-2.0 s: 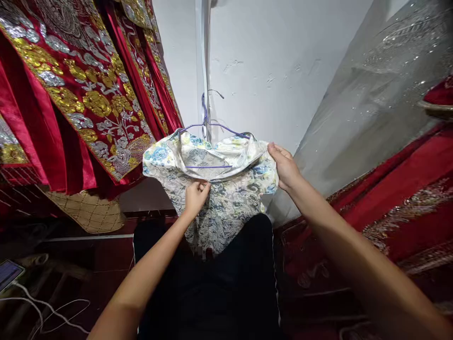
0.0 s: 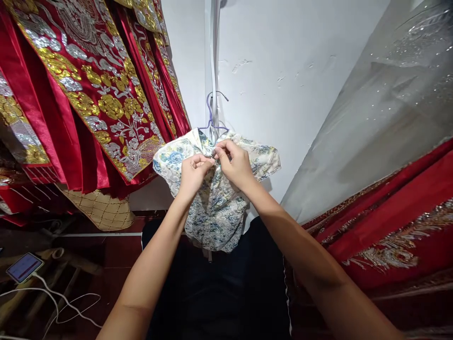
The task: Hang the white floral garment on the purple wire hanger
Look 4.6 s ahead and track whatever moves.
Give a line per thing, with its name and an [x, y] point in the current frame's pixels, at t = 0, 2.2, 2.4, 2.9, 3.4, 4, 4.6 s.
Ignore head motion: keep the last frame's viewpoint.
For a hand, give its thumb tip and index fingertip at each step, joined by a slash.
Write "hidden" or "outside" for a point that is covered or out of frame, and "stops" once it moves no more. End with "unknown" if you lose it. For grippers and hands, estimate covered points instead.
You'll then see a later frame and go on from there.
white floral garment: [216, 189] [220, 229] [228, 223] [202, 203] [211, 209] [225, 193] [221, 187]
purple wire hanger: [213, 128] [213, 128] [213, 128] [213, 128] [229, 142] [216, 135] [216, 129]
left hand: [217, 161]/[211, 168] [216, 188]/[219, 196] [206, 229]/[188, 232] [174, 189]/[163, 198] [185, 149]/[191, 142] [176, 140]/[178, 139] [175, 143]/[172, 154]
right hand: [218, 149]/[215, 152] [219, 197]/[212, 192] [242, 193]/[230, 187] [232, 169]/[227, 169] [242, 180]/[232, 172] [273, 153]/[273, 157] unknown

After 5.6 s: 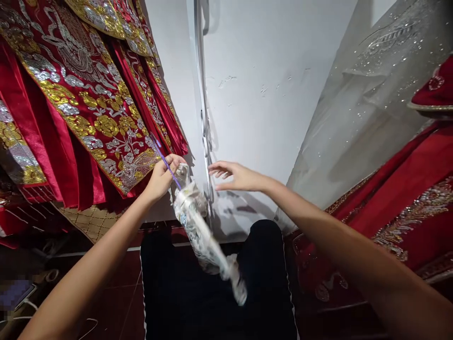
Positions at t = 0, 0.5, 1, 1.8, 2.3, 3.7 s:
white floral garment: [203, 236] [150, 250] [205, 203] [208, 191] [202, 183] [212, 194]
purple wire hanger: [167, 165] [160, 180] [217, 154] [219, 135] [204, 131] [206, 150]
left hand: [182, 159]/[186, 165] [179, 151]/[202, 153] unknown
right hand: [218, 194]/[207, 172] [209, 198]/[213, 168] [242, 183]/[248, 151] [243, 167]/[251, 137] [231, 158]/[234, 129] [217, 219]/[215, 220]

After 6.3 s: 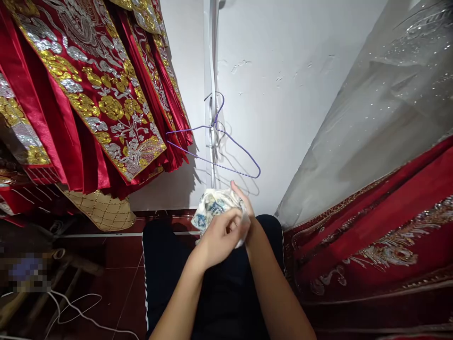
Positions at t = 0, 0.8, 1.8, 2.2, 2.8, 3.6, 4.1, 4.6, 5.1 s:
white floral garment: [216, 210] [217, 204] [227, 193] [233, 194] [221, 189] [214, 263] [209, 200] [211, 177] [214, 185]
purple wire hanger: [213, 144] [213, 144] [230, 135] [228, 140] [217, 135] [196, 174] [189, 150] [198, 119] [211, 140]
left hand: [252, 228]/[247, 233] [198, 200]/[186, 208] [187, 150]/[196, 146] [182, 144]/[188, 140] [171, 134]/[174, 141] [215, 185]/[215, 191] [178, 146]/[172, 120] [209, 185]/[203, 170] [218, 207]/[214, 216]
right hand: [227, 185]/[219, 204] [230, 156]/[223, 150] [284, 164]/[283, 138] [283, 166]/[275, 157] [271, 142]/[261, 147] [234, 243]/[229, 242] [252, 140]/[250, 147] [257, 112]/[250, 121] [274, 144]/[270, 144]

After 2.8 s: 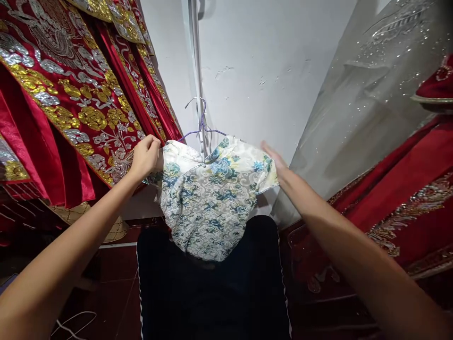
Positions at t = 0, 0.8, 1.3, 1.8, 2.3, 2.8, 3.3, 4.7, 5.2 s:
white floral garment: [211, 194] [200, 272] [197, 207] [201, 182] [204, 190] [207, 185] [203, 192] [201, 194] [174, 217]
purple wire hanger: [205, 140] [178, 182] [171, 158] [181, 126] [192, 148] [199, 148] stops
left hand: [158, 141]/[162, 147] [200, 192]/[201, 197] [162, 154]/[153, 129] [199, 190]/[193, 175] [209, 212]/[206, 221] [219, 202]/[213, 197] [203, 142]/[195, 135] [159, 153]/[165, 151] [157, 183]/[163, 183]
right hand: [256, 144]/[248, 149] [220, 250]/[217, 248] [237, 144]/[237, 150] [240, 116]/[236, 125] [260, 146]/[257, 146] [212, 216]/[213, 219] [212, 218]/[218, 228] [240, 185]/[242, 183] [202, 196]/[197, 204]

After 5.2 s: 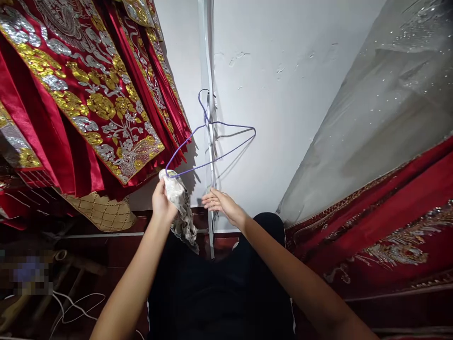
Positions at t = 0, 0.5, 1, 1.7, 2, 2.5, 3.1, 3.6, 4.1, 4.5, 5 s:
white floral garment: [180, 210] [202, 213] [228, 219] [213, 197] [207, 199] [220, 179] [220, 184] [178, 247] [207, 190] [209, 179] [209, 185]
purple wire hanger: [210, 142] [210, 142] [210, 142] [210, 142] [218, 137] [211, 119] [207, 125] [161, 167] [225, 140] [211, 123] [213, 139]
left hand: [163, 176]/[170, 175] [217, 211]/[219, 202] [210, 229]/[209, 226] [164, 167]/[165, 165] [172, 151]/[180, 144] [165, 127]/[173, 135] [179, 138]/[175, 144] [184, 126]/[189, 147] [163, 157]/[181, 168] [193, 192]/[190, 186] [200, 212]/[198, 203]

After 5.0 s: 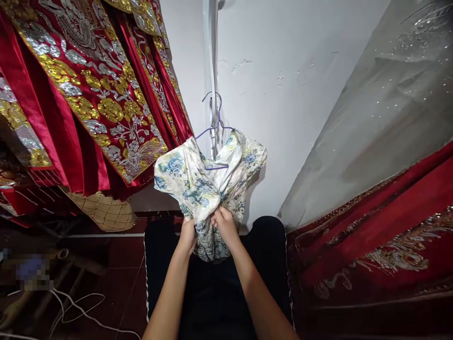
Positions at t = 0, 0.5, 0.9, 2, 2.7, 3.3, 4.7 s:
white floral garment: [210, 187] [213, 185] [218, 186] [228, 193] [229, 243] [229, 234] [205, 202]
left hand: [201, 213]/[199, 204] [214, 221]/[216, 212] [218, 220]/[218, 224] [191, 194]/[189, 196] [248, 216]/[256, 213] [215, 220]/[205, 224] [177, 170]/[174, 169]
right hand: [211, 206]/[211, 218] [211, 218]/[213, 226] [226, 136]/[223, 144] [211, 215]/[212, 225] [231, 193]/[224, 201] [244, 208]/[242, 213] [228, 162]/[227, 165]

